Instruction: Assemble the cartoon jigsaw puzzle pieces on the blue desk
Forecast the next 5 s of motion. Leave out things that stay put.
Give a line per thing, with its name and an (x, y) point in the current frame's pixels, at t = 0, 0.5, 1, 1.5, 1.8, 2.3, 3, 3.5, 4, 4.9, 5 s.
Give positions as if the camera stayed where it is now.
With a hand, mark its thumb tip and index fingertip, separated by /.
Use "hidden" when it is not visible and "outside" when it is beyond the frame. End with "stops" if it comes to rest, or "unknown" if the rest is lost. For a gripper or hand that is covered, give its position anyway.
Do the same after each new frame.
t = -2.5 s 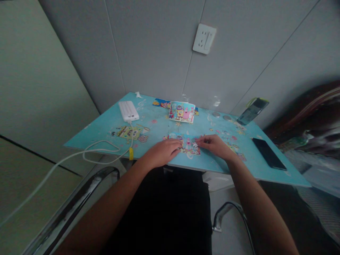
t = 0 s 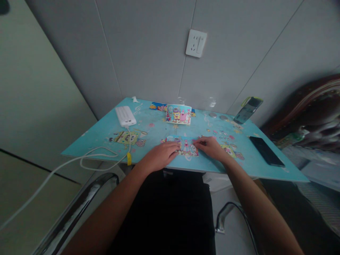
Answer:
small pink puzzle piece: hidden hidden hidden hidden (213, 138) (213, 139) (187, 143) (190, 145) (187, 144) stops
right hand: (196, 144)/(194, 144) (200, 144)/(193, 143) (200, 147)/(195, 148) (199, 148)/(195, 149) (216, 139)/(214, 137) (214, 138)/(215, 140) (192, 142)/(188, 143) (193, 145)/(192, 144) (191, 145)/(189, 144) stops

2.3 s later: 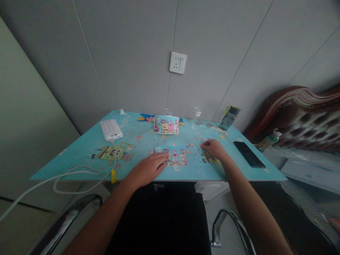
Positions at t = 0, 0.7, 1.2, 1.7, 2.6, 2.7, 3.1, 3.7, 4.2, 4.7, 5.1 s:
small pink puzzle piece: (201, 147) (176, 153) (179, 155) (176, 154) (175, 153) (176, 153) (182, 147) hidden hidden hidden hidden
right hand: (201, 146)/(203, 147) (180, 152)/(176, 153) (181, 154)/(181, 154) (180, 154)/(177, 154) (179, 156)/(176, 153) (179, 156)/(176, 152) (184, 147)/(181, 144) (196, 140)/(196, 139) (213, 140)/(215, 141) stops

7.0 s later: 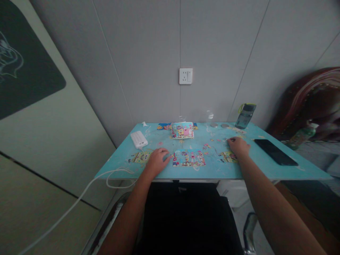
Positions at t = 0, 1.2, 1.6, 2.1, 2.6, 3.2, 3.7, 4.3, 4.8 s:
right hand: (229, 140)/(230, 141) (228, 140)/(230, 141) (234, 139)/(233, 138) (212, 144)/(211, 139) (204, 153)/(199, 147) (232, 166)/(227, 151) (240, 150)/(236, 147) (235, 161)/(232, 161) (232, 162)/(230, 163)

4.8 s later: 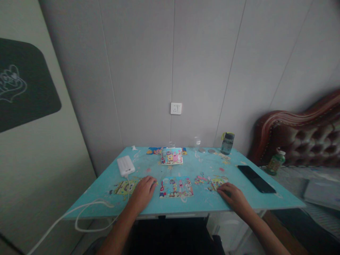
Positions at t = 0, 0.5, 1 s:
small light blue puzzle piece: hidden (208, 179) (187, 178)
right hand: (219, 191)/(217, 191) (213, 185)/(211, 181) (187, 178)/(186, 177)

